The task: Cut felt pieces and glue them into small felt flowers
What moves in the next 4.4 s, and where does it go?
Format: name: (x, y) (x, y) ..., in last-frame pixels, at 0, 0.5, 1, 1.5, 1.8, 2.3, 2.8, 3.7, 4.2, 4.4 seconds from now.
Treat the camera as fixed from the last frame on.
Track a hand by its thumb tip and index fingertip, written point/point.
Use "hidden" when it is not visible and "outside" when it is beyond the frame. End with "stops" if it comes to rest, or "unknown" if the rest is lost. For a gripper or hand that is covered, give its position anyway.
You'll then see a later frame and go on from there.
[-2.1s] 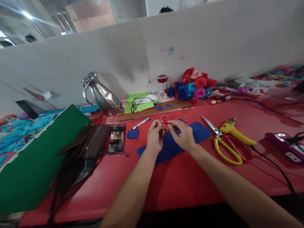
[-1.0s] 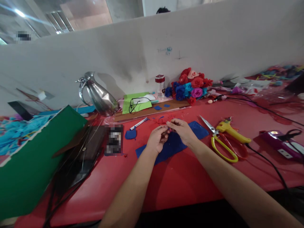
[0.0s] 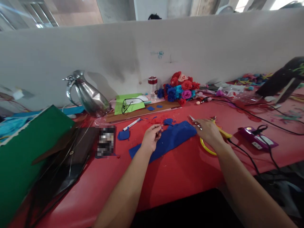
yellow hot glue gun: (220, 130) (217, 127) (219, 116) (174, 119) (175, 120) (176, 121) (177, 120) (176, 121) (198, 121) (205, 125)
small red felt flower on a stem: (161, 128) (162, 127) (161, 127) (156, 121) (155, 122) (156, 123) (156, 123) (156, 123) (140, 116) (135, 110)
left hand: (163, 128)/(161, 127) (164, 127)/(161, 126) (163, 126)/(161, 127) (156, 125)/(156, 127) (155, 125)/(155, 127) (156, 126)/(156, 127) (156, 126)/(156, 128) (157, 126)/(156, 128) (141, 122)/(141, 122) (135, 121)/(136, 122)
right hand: (196, 126)/(192, 123) (217, 133)/(215, 126) (211, 124)/(212, 124) (168, 124)/(168, 123) (168, 128)/(167, 127) (168, 127)/(167, 126) (169, 126)/(168, 126) (168, 127)/(167, 126) (194, 123)/(195, 121) (204, 125)/(206, 124)

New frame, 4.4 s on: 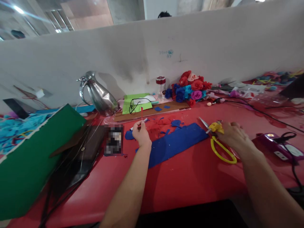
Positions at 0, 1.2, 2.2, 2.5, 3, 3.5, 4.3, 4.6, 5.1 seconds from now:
small red felt flower on a stem: (142, 110) (159, 115) (165, 116) stops
left hand: (142, 121)/(143, 122) (161, 124)/(159, 123) (168, 126)/(165, 124) (168, 126)/(166, 124) (170, 127)/(168, 126) (169, 127)/(167, 125) (169, 127)/(167, 125) (169, 127)/(167, 125) (169, 127)/(166, 122)
right hand: (216, 129)/(218, 127) (171, 121)/(173, 120) (173, 116)/(173, 118) (174, 116)/(173, 118) (175, 116)/(174, 118) (175, 116)/(174, 118) (173, 116)/(171, 119) (173, 116)/(172, 119) (171, 119)/(171, 120)

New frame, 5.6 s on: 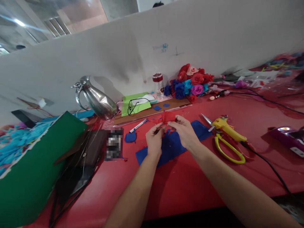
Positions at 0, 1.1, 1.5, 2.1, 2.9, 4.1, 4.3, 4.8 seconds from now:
small red felt flower on a stem: (164, 118) (164, 118) (159, 120) (160, 121) (160, 121) stops
left hand: (166, 127)/(164, 123) (164, 126)/(164, 122) (160, 123)/(158, 122) (163, 124)/(161, 124) (164, 125)/(160, 125) (162, 125)/(159, 126) stops
right hand: (168, 123)/(170, 122) (163, 126)/(164, 126) (160, 127)/(161, 128) (160, 130)/(162, 131) (159, 129)/(163, 131) (159, 128)/(162, 131) (159, 130)/(162, 131) (158, 131)/(161, 132)

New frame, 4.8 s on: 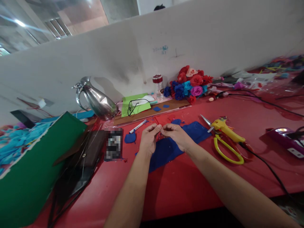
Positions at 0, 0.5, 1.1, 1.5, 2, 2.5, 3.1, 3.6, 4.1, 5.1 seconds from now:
small red felt flower on a stem: (159, 124) (159, 124) (159, 124) (159, 124) (158, 124) (158, 124) (158, 125) (159, 126) (161, 127) (166, 127)
left hand: (163, 126)/(158, 128) (163, 127)/(157, 130) (164, 127)/(157, 131) (163, 126)/(158, 128) (163, 127)/(158, 131) (164, 125)/(160, 131) (162, 125)/(159, 128) (163, 127)/(158, 132) (162, 125)/(160, 128) (171, 129)/(167, 136)
right hand: (158, 131)/(161, 132) (157, 132)/(162, 133) (157, 133)/(161, 134) (158, 131)/(161, 132) (157, 132)/(162, 133) (157, 131)/(162, 133) (158, 131)/(162, 132) (157, 133)/(161, 134) (159, 130)/(162, 132) (166, 123)/(169, 125)

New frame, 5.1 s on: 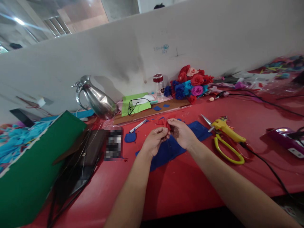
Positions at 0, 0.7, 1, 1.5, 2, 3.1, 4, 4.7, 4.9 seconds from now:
yellow hot glue gun: (225, 128) (225, 128) (225, 128) (225, 128) (225, 128) (224, 120) (170, 128) stops
small red felt flower on a stem: (167, 127) (168, 126) (169, 125) (170, 126) (168, 123) (159, 129) stops
left hand: (171, 129)/(167, 136) (172, 129)/(169, 136) (172, 129)/(170, 134) (172, 129)/(172, 134) (170, 127)/(169, 136) (156, 131)/(159, 133) stops
right hand: (167, 123)/(169, 124) (168, 121)/(168, 124) (170, 120)/(170, 123) (170, 120)/(170, 123) (198, 113)/(195, 116) (215, 125)/(217, 126) (167, 132)/(166, 133) (168, 132)/(168, 134) (170, 133)/(171, 135)

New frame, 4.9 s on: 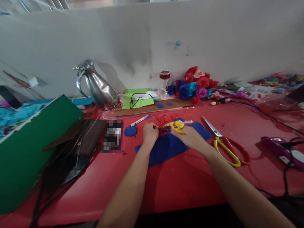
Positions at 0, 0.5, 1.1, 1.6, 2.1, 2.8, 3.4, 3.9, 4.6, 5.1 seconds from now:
yellow hot glue gun: (177, 126) (198, 126) (227, 125) stops
small red felt flower on a stem: (160, 129) (163, 122) (177, 119) (178, 121) (178, 122) (177, 125) (176, 125) (173, 125) (170, 122) (175, 128)
left hand: (156, 127)/(158, 130) (165, 121)/(163, 124) (178, 126)/(173, 127) (176, 126)/(176, 128) (174, 127)/(175, 128) (174, 128)/(177, 128) (178, 124)/(174, 125) (176, 124)/(172, 127) (178, 128)/(175, 127) (181, 133)/(176, 129)

